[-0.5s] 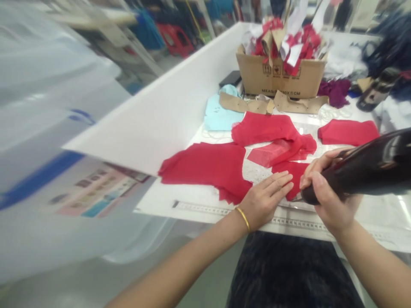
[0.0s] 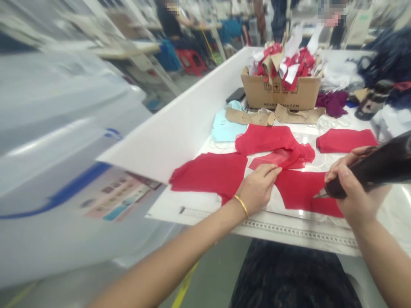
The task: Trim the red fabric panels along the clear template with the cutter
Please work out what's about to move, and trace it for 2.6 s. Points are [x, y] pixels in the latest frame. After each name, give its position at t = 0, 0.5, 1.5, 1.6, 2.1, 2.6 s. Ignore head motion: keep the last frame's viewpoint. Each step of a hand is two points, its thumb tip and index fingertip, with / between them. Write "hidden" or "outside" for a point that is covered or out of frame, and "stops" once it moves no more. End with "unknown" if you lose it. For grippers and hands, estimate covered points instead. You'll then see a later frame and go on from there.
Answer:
black handheld electric cutter: [372, 168] [365, 154] [353, 144] [351, 142] [340, 133] [336, 134]
left hand: [272, 179]/[284, 171] [276, 181]/[291, 174] [283, 196]/[292, 183] [279, 193]/[289, 180] [277, 211]/[290, 209] [271, 192]/[277, 182]
right hand: [334, 165]/[351, 154] [321, 156]/[335, 147] [318, 144]/[333, 138] [315, 142]/[331, 135] [302, 139]/[320, 129] [294, 144]/[310, 134]

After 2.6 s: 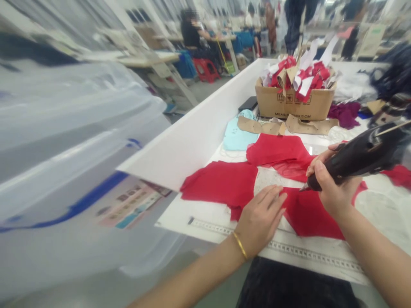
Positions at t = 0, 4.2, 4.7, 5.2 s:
black handheld electric cutter: [360, 154] [398, 154] outside outside
right hand: [313, 161]/[329, 152] [379, 170]/[400, 156] outside unknown

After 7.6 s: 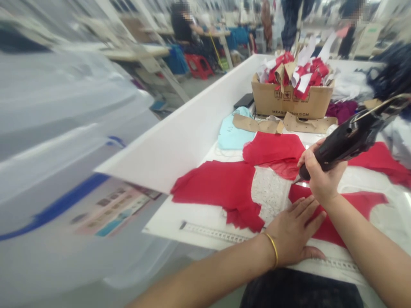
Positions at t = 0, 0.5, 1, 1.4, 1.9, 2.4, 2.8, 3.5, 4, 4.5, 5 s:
black handheld electric cutter: [347, 141] [346, 155] [363, 180] [364, 182] [378, 195] [378, 151] [368, 151] [409, 160] outside outside outside
left hand: [329, 263]/[324, 213] [331, 262]/[323, 215] [283, 234]/[299, 224] [284, 221]/[298, 210] [279, 219]/[295, 213] [306, 225]/[316, 219] [313, 219]/[315, 206] [331, 223]/[334, 214] [329, 222]/[337, 216] [353, 234]/[360, 223] [348, 236]/[361, 229]
right hand: [303, 151]/[315, 149] [298, 163]/[309, 159] [314, 182]/[328, 169] [316, 183]/[326, 173] [316, 201]/[330, 185] [335, 155]/[346, 151] [328, 154]/[339, 151] [356, 158]/[370, 159] [358, 160]/[367, 168] [385, 162]/[402, 159] [379, 162]/[396, 164]

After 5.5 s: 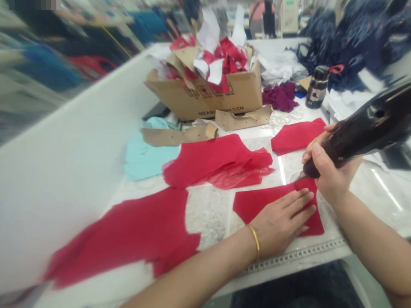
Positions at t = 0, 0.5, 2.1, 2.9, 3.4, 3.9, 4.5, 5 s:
black handheld electric cutter: [360, 130] [370, 127] hidden [383, 133] [384, 131] [395, 128] [408, 123] [381, 113]
red fabric panel: [276, 204] [276, 204] [276, 204] [276, 204] [276, 204] [276, 204] [276, 204] [288, 210]
left hand: [306, 225]/[315, 207] [312, 234]/[315, 209] [329, 222]/[328, 194] [333, 235]/[331, 195] [334, 236]/[331, 196] [334, 231]/[331, 192] [298, 186]/[299, 184] [255, 203]/[243, 210]
right hand: [308, 142]/[321, 138] [317, 140]/[330, 134] unknown

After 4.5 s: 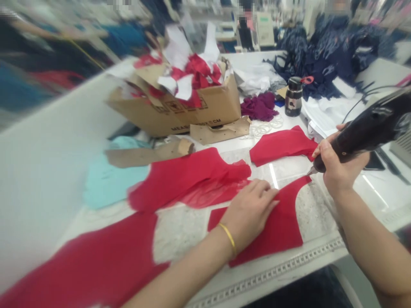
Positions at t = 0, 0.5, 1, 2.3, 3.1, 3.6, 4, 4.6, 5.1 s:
black handheld electric cutter: [366, 131] [341, 123] [323, 129] stops
red fabric panel: [273, 224] [267, 225] [207, 284] [88, 275] stops
left hand: [275, 199]/[278, 195] [229, 223]/[218, 231] outside outside [232, 206]/[247, 193] unknown
right hand: [318, 139]/[332, 133] [315, 143]/[341, 123] [261, 194]/[259, 192] [209, 262]/[210, 266] [270, 186]/[269, 183] [281, 176]/[279, 167] [284, 174]/[282, 166] stops

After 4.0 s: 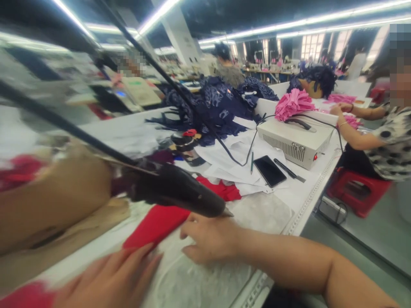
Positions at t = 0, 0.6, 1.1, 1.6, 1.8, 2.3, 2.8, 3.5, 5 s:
red fabric panel: [157, 224] [157, 224] [165, 217] [160, 281] outside outside outside outside outside
right hand: [180, 252]/[178, 241] [176, 253]/[177, 241] [186, 250]/[183, 242] [195, 236]/[193, 236] [197, 235]/[196, 235] [200, 241]/[198, 243] [233, 250]/[228, 256] [141, 307]/outside [203, 260]/[204, 254]

